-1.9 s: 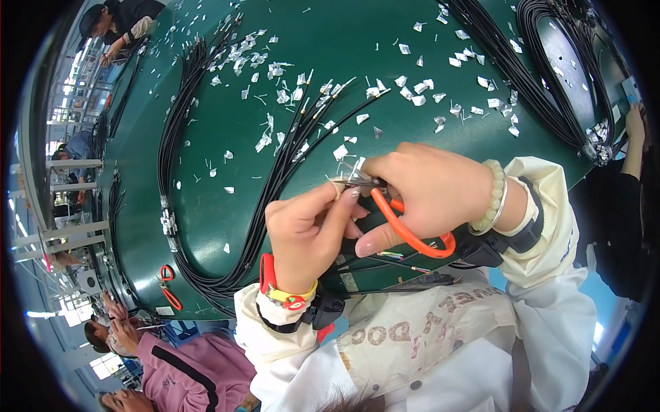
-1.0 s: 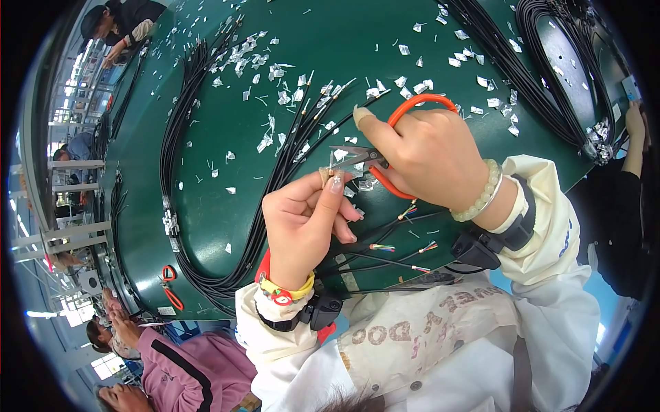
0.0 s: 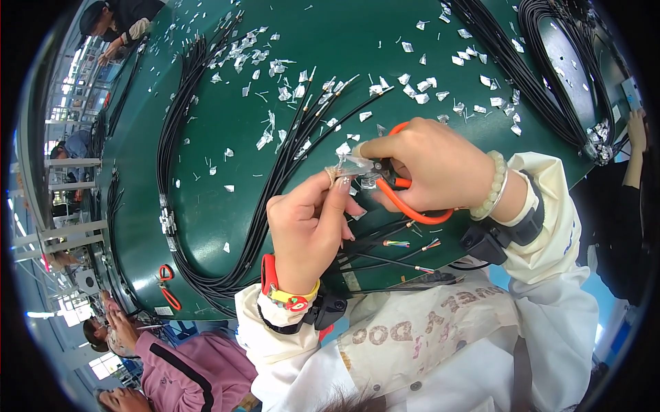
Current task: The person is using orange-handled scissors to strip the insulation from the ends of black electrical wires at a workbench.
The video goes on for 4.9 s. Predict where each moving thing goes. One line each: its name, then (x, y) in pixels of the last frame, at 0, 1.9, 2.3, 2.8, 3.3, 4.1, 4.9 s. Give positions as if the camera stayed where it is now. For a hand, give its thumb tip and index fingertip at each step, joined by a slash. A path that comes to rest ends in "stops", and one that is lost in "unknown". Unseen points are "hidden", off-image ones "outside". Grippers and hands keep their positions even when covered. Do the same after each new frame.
orange-handled scissors: (386, 172) (386, 153) (382, 154) (374, 165) (384, 141) (382, 146) (387, 165)
black multi-core cable: (338, 173) (341, 168) (339, 163) (325, 155) (335, 163) (333, 166) (338, 171)
left hand: (345, 182)/(353, 173) (347, 173)/(359, 175) (345, 169)/(348, 171) (326, 157)/(324, 158) (334, 167)/(355, 172) (333, 171)/(356, 178) (337, 175)/(359, 177)
right hand: (384, 190)/(370, 153) (400, 144)/(373, 110) (396, 154)/(376, 119) (383, 188)/(354, 158) (398, 125)/(356, 93) (397, 129)/(357, 99) (391, 177)/(366, 147)

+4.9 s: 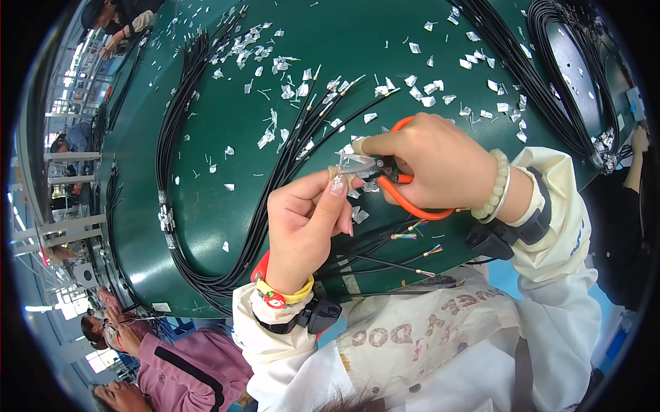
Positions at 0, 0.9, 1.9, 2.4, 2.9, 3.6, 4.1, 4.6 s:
orange-handled scissors: (389, 168) (389, 153) (392, 161) (388, 163) (387, 158) (378, 182) (395, 147) (388, 154)
right hand: (392, 179)/(368, 149) (401, 138)/(367, 108) (399, 160)/(374, 129) (395, 167)/(373, 138) (399, 154)/(372, 122) (381, 200)/(359, 176) (405, 135)/(374, 107) (402, 137)/(367, 105)

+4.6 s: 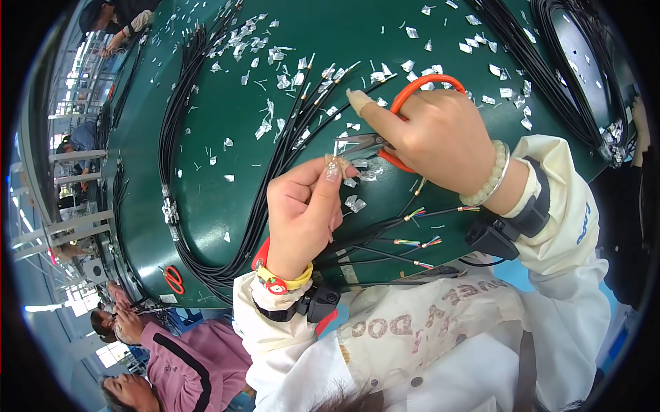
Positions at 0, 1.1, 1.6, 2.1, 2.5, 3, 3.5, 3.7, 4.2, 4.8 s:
orange-handled scissors: (385, 141) (378, 142) (375, 159) (383, 136) (381, 138) (418, 127) (411, 141) (410, 143) (424, 128) (415, 134)
black multi-core cable: (334, 159) (329, 158) (344, 162) (337, 156) (339, 156) (344, 160) (357, 173) (358, 157) (357, 162) (350, 160)
left hand: (335, 162)/(353, 173) (327, 161)/(351, 173) (339, 161)/(354, 169) (336, 157)/(356, 169) (340, 159)/(358, 169) (341, 164)/(346, 165) (354, 177)/(362, 181) (346, 169)/(349, 164) (358, 173)/(359, 171) (351, 171)/(355, 163)
right hand: (399, 124)/(362, 93) (394, 124)/(359, 94) (387, 144)/(354, 116) (394, 117)/(357, 94) (392, 121)/(359, 98) (407, 141)/(388, 119) (368, 179)/(391, 150) (376, 171)/(398, 152) (397, 130)/(420, 113) (371, 158)/(404, 131)

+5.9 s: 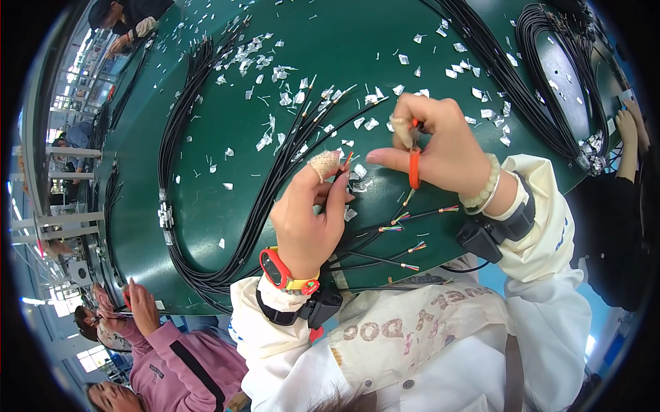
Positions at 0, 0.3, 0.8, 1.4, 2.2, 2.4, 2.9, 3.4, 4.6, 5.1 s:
orange-handled scissors: (415, 150) (407, 144) (404, 163) (410, 201) (409, 204) (404, 199) (405, 194) (405, 195) (402, 201) (468, 83)
black multi-core cable: (343, 169) (351, 169) (354, 175) (342, 209) (358, 209) (358, 209) (357, 208) (356, 207) (358, 207) (374, 212)
left hand: (342, 178)/(330, 155) (348, 179)/(342, 158) (344, 181)/(345, 173) (349, 215)/(334, 217) (359, 220)/(347, 220) (361, 222)/(350, 221) (366, 221)/(347, 221) (356, 210)/(351, 213) (359, 211)/(359, 212) (335, 190)/(321, 188)
right hand: (379, 164)/(404, 145) (367, 168)/(402, 139) (364, 190)/(388, 159) (415, 250)/(378, 217) (413, 251)/(382, 221) (409, 247)/(383, 224) (396, 233)/(406, 227) (396, 231)/(412, 228) (397, 233)/(418, 227) (462, 87)/(439, 95)

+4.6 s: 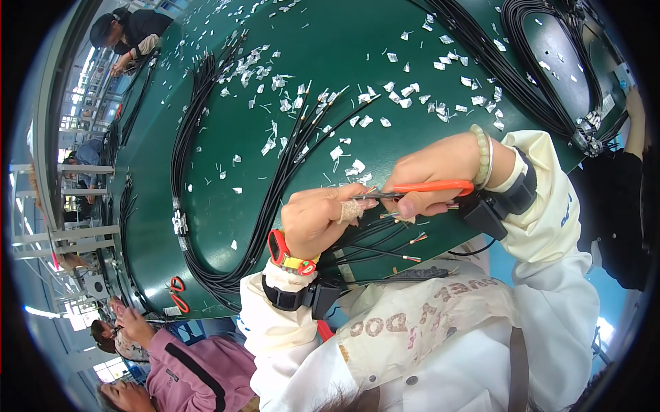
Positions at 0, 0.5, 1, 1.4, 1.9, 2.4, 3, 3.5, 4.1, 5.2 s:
orange-handled scissors: (400, 191) (446, 69) (434, 83) (442, 80) (447, 80) (454, 95) (452, 107) (466, 86) (460, 121) (406, 145)
black multi-core cable: (356, 198) (373, 203) stops
black multi-core cable: (360, 108) (360, 108) (344, 93) (378, 116) (377, 127) (378, 128) (376, 128) (371, 120) (366, 123) (368, 131)
left hand: (361, 204)/(360, 204) (336, 184)/(322, 184) (315, 133)/(306, 127) (375, 124)/(370, 119) (371, 131)/(361, 124) (368, 128)/(382, 138) (369, 128)/(383, 145) (362, 119)/(374, 122) (364, 125)/(369, 127) (366, 138)/(360, 138)
right hand: (395, 220)/(420, 216) (439, 73)/(422, 85) (394, 77)/(407, 66) (388, 95)/(413, 80) (390, 101)/(421, 82) (396, 117)/(424, 98) (393, 117)/(423, 106) (416, 100)/(433, 85) (409, 133)/(418, 110) (379, 173)/(390, 128)

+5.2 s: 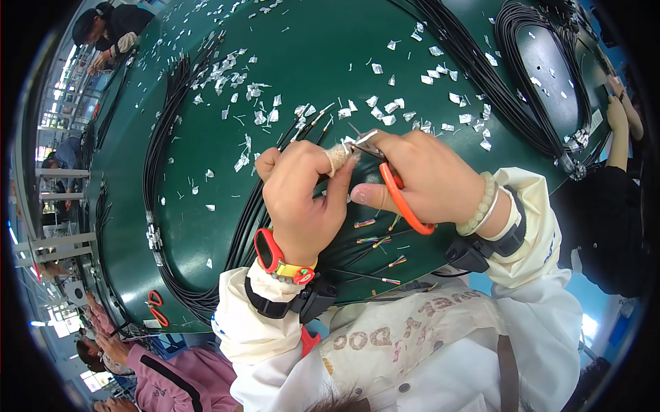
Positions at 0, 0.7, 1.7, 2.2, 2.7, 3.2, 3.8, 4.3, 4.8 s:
orange-handled scissors: (387, 167) (398, 124) (393, 135) (383, 145) (392, 133) (393, 135) (399, 134) (394, 136) (391, 144)
black multi-core cable: (346, 150) (323, 132) (335, 137) (333, 141) (335, 138) (339, 142) (338, 141) (341, 143) (345, 143)
left hand: (345, 160)/(339, 161) (319, 141)/(313, 134) (338, 150)/(327, 152) (329, 152)/(327, 150) (332, 149)/(333, 144) (333, 149)/(330, 151) (331, 151)/(332, 150) (335, 152)/(334, 150) (340, 156)/(340, 152)
right hand: (357, 197)/(370, 147) (375, 137)/(381, 88) (396, 138)/(381, 104) (385, 156)/(370, 132) (403, 133)/(380, 99) (403, 135)/(381, 103) (405, 142)/(387, 118) (404, 138)/(387, 115) (396, 148)/(383, 128)

